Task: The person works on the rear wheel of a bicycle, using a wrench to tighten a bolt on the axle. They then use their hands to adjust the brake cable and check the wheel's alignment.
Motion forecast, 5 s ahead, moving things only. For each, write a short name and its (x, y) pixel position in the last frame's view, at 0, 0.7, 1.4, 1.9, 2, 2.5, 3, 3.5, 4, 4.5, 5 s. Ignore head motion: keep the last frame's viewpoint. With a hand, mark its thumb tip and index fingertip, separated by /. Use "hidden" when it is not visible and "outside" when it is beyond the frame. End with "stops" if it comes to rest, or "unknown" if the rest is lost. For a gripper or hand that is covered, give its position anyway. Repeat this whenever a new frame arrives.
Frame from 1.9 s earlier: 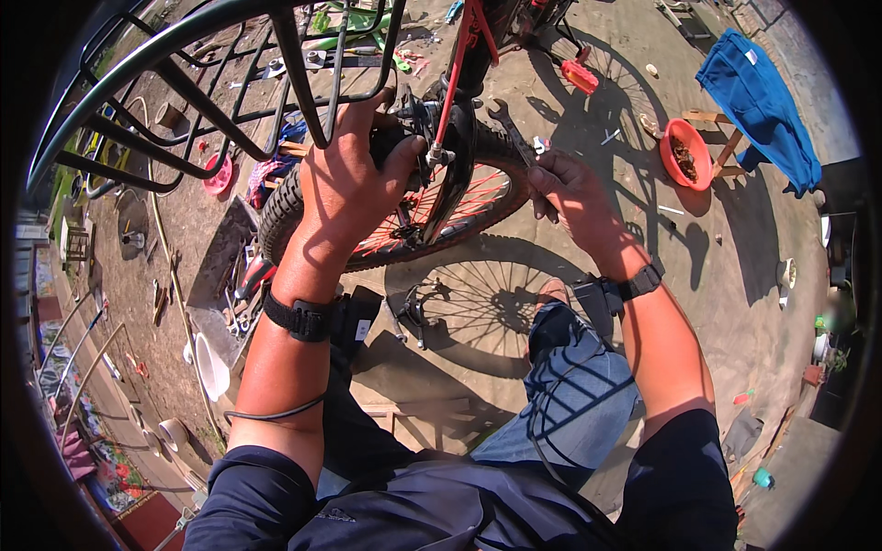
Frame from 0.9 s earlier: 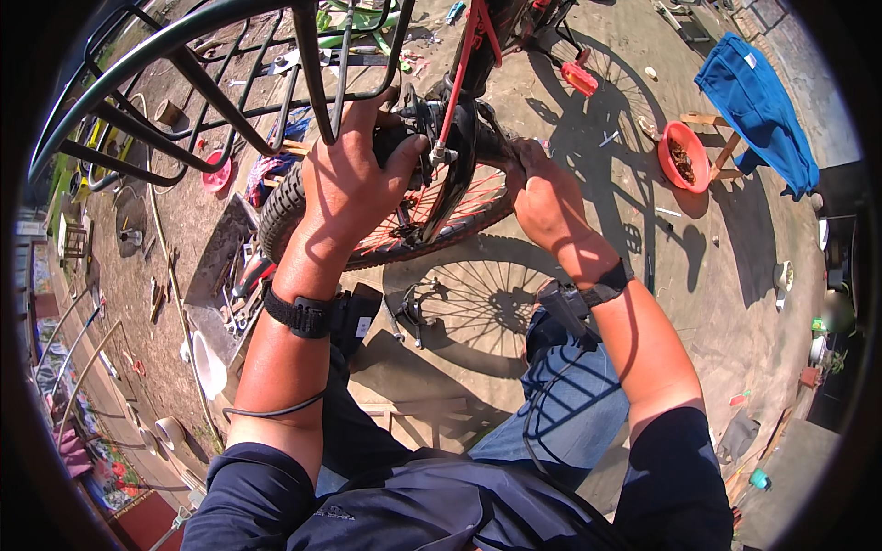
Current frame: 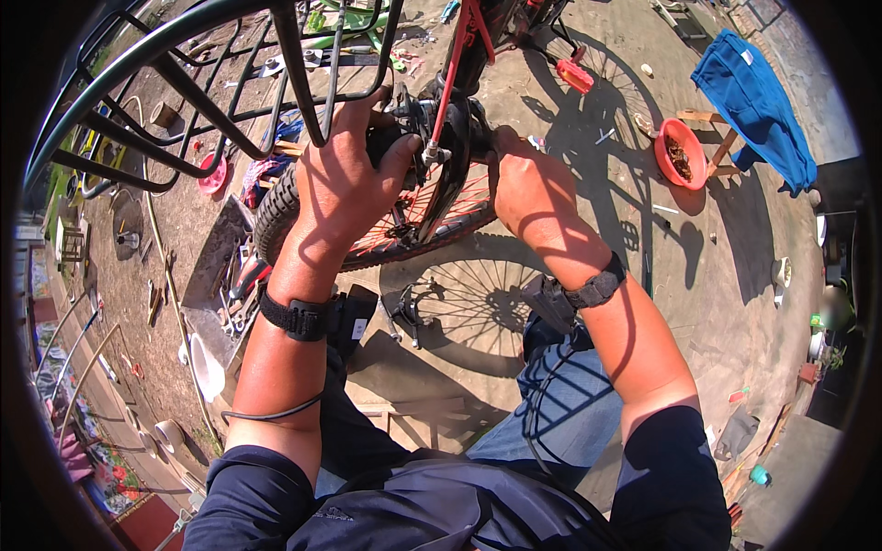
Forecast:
metal wrench: hidden (502, 97) (516, 120) (510, 131) (502, 132) (510, 131) (500, 136) (504, 126) (517, 104) (578, 185) (561, 269)
left hand: (407, 139)/(381, 91) (410, 138)/(385, 101) (407, 142)/(379, 97) (412, 138)/(382, 103) (412, 138)/(383, 103) (412, 138)/(383, 108) (407, 143)/(382, 95) (416, 136)/(389, 104) (413, 138)/(386, 95) (363, 150)/(334, 110) (299, 422)/(297, 417)
right hand: (498, 162)/(498, 151) (527, 102)/(512, 93) (546, 151)/(530, 138) (537, 167)/(522, 135) (532, 169)/(516, 136) (522, 167)/(515, 136) (509, 172)/(508, 144) (526, 146)/(516, 122) (554, 93)/(545, 100) (612, 191)/(595, 182) (579, 249)/(562, 257)

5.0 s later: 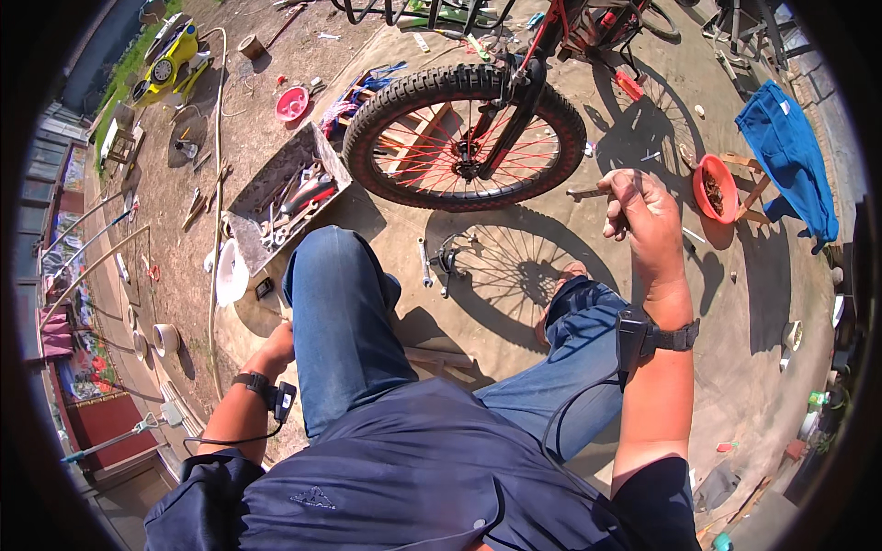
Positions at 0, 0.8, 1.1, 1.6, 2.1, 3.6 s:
metal wrench: (595, 193) (464, 242) (485, 252) (499, 234) (531, 185) (472, 227)
left hand: (312, 333)/(311, 331) (411, 431)/(417, 428) (450, 421)/(456, 420) (454, 394)/(458, 397) (358, 364)/(364, 367) (491, 449)/(499, 448)
right hand: (610, 176)/(597, 187) (455, 243)/(470, 252) (476, 248)/(497, 257) (494, 234)/(506, 243) (546, 191)/(537, 192) (496, 227)/(489, 233)

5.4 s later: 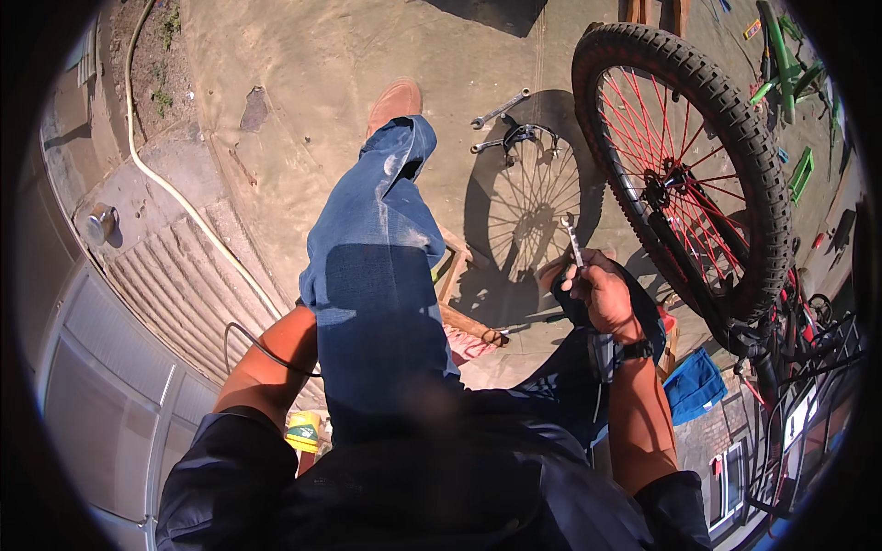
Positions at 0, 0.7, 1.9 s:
metal wrench: (575, 245) (561, 262) (589, 226)
wooden folding stool: (458, 300) (491, 301) (499, 276)
left hand: (407, 280)/(410, 263) (449, 325)/(451, 317) (329, 173)/(324, 165)
right hand: (585, 274)/(571, 265) (571, 284)/(558, 274) (594, 248)/(586, 237)

